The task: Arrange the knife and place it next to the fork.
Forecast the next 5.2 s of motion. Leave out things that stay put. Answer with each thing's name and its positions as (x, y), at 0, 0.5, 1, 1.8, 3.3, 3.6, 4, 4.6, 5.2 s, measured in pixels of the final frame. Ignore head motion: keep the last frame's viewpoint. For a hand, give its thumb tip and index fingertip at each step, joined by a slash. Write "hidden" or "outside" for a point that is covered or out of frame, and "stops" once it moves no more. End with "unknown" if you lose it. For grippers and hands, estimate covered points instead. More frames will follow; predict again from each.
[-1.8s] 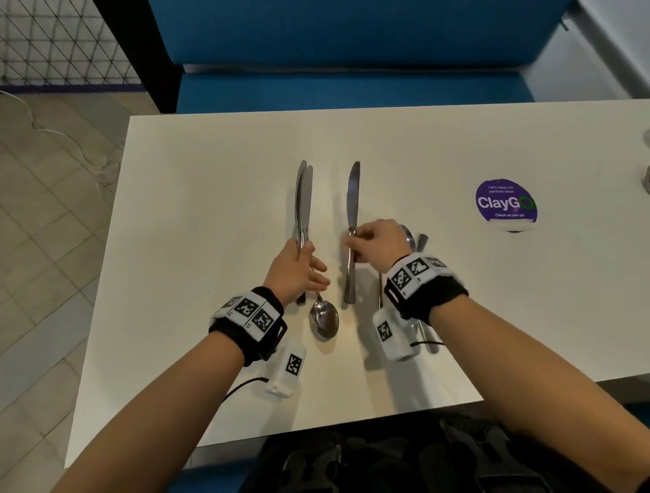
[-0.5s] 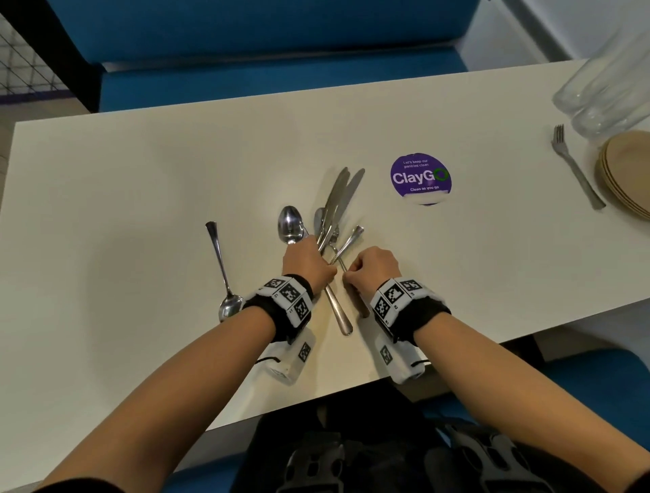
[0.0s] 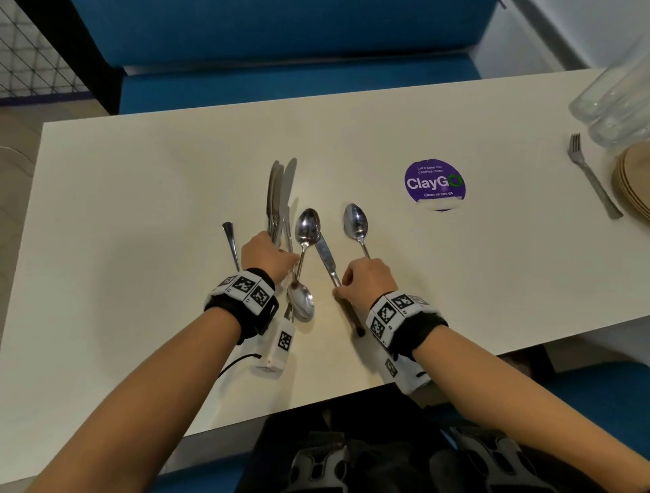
bunch of table knives: (276, 226) (273, 234) (293, 228) (496, 178) (571, 179) (564, 182) (565, 180) (570, 184) (577, 180)
steel table knife: (336, 281) (337, 273) (354, 242) hidden hidden hidden hidden hidden hidden
left hand: (297, 255)/(279, 251) (291, 237)/(276, 251) (307, 226)/(301, 244) (494, 182)/(496, 194) (575, 189)/(575, 188) (581, 193)/(552, 185) (580, 192)/(552, 182) (586, 197)/(556, 185) (570, 191)/(550, 178)
right hand: (335, 288)/(346, 285) (337, 280)/(343, 278) (352, 253)/(353, 254) (496, 186)/(489, 188) (580, 185)/(576, 181) (575, 187)/(575, 180) (574, 186)/(576, 183) (582, 193)/(579, 184) (581, 176)/(576, 168)

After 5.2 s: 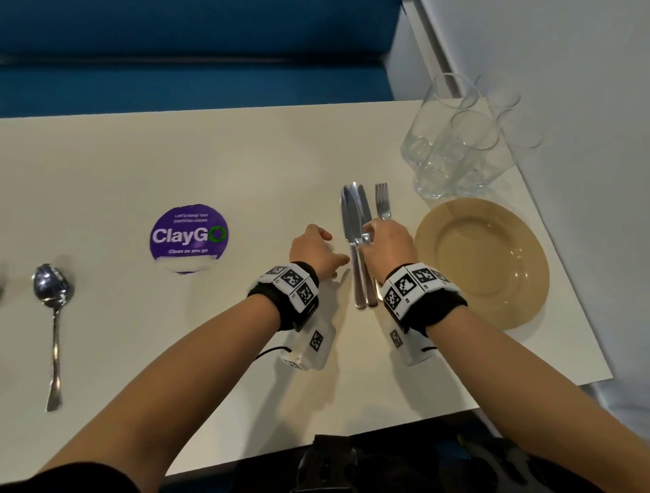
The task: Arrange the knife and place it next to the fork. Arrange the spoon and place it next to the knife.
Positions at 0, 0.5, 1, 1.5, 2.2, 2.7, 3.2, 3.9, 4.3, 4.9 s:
steel spoon: (55, 335) (55, 335) (50, 336) (45, 335) outside hidden hidden hidden hidden hidden
left hand: (348, 258)/(330, 239) (112, 272)/(97, 259) outside outside outside outside outside outside outside outside
right hand: (361, 241)/(365, 228) (147, 284)/(155, 273) (51, 331)/(77, 324) (59, 329)/(56, 333) outside outside outside outside outside outside

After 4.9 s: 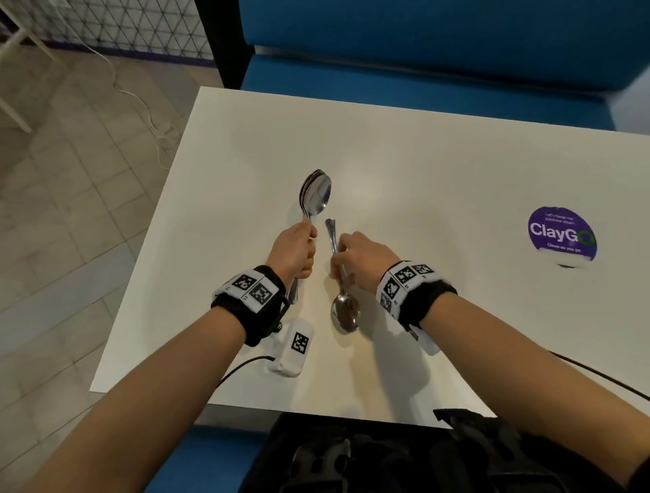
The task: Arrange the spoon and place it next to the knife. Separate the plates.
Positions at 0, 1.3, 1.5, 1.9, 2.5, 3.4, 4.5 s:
bunch of steel spoons: (305, 236) (497, 243) (541, 248) (624, 252) outside outside outside
left hand: (308, 218)/(316, 235) (502, 229)/(517, 250) (550, 236)/(569, 260) (620, 255)/(638, 274) outside outside outside
right hand: (346, 278)/(333, 271) (511, 231)/(499, 233) (552, 227)/(534, 239) (632, 228)/(626, 240) outside outside outside

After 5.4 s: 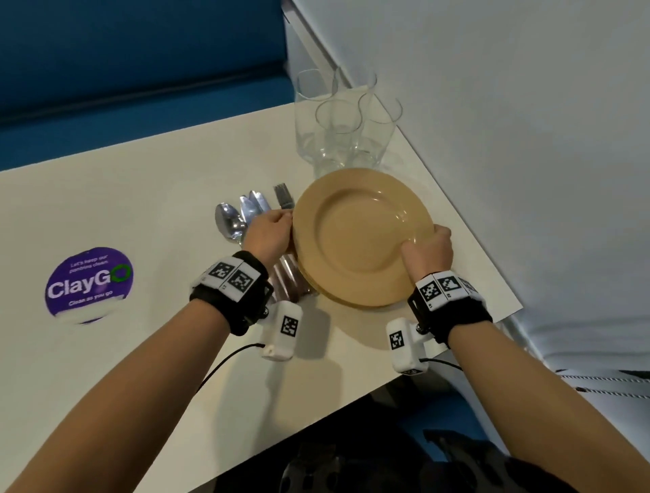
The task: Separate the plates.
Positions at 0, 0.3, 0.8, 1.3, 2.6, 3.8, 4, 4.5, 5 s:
tan plate: (360, 244) (238, 256) (118, 383) (130, 399) stops
tan plate: (361, 241) (233, 255) (118, 292) (51, 331) outside stops
tan plate: (362, 239) (238, 249) (135, 280) (73, 318) outside (65, 202) (48, 209) stops
tan plate: (363, 236) (235, 247) (126, 280) (60, 320) outside outside outside outside outside
left hand: (287, 215)/(300, 214) (136, 246)/(151, 245) (16, 355)/(28, 362) outside outside outside outside outside outside
right hand: (407, 246)/(425, 231) (287, 245)/(314, 226) (164, 264)/(198, 247) (112, 292)/(150, 273) outside (72, 242)/(101, 246) (6, 266)/(19, 281) outside outside

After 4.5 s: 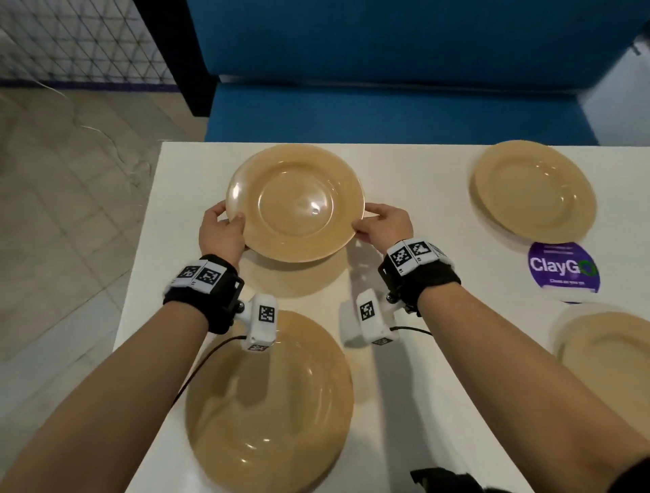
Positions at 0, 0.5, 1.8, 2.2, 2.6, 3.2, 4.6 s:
tan plate: (296, 202) (268, 201) (266, 192) stops
left hand: (240, 215)/(228, 204) (217, 218)/(201, 198) (224, 337)/(207, 300) (189, 382)/(200, 347) (198, 387)/(203, 355) (213, 325)/(206, 304) (293, 217)/(267, 180)
right hand: (354, 227)/(360, 209) (318, 225)/(329, 197) (329, 349)/(331, 325) (329, 383)/(323, 361) (336, 386)/(327, 365) (325, 326)/(336, 315) (378, 227)/(396, 204)

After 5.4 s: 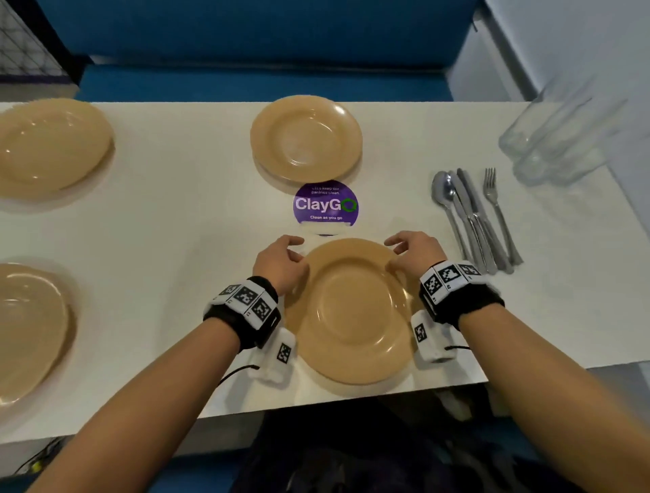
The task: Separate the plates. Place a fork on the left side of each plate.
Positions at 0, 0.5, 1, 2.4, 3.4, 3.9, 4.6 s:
bunch of steel forks: (502, 218) (502, 218) (502, 218) (489, 211) (406, 195) (325, 240) (328, 262)
steel fork: hidden hidden hidden hidden (399, 184) (264, 296) (273, 325)
left hand: (307, 260)/(301, 239) (309, 264)/(306, 248) (273, 161)/(243, 142) (453, 159)/(435, 132) (403, 174)/(406, 177) (265, 280)/(263, 285) (278, 312)/(271, 310)
right hand: (390, 268)/(384, 247) (389, 267)/(387, 249) (360, 163)/(371, 152) (496, 192)/(499, 186) (412, 191)/(412, 191) (310, 243)/(314, 239) (315, 272)/(314, 266)

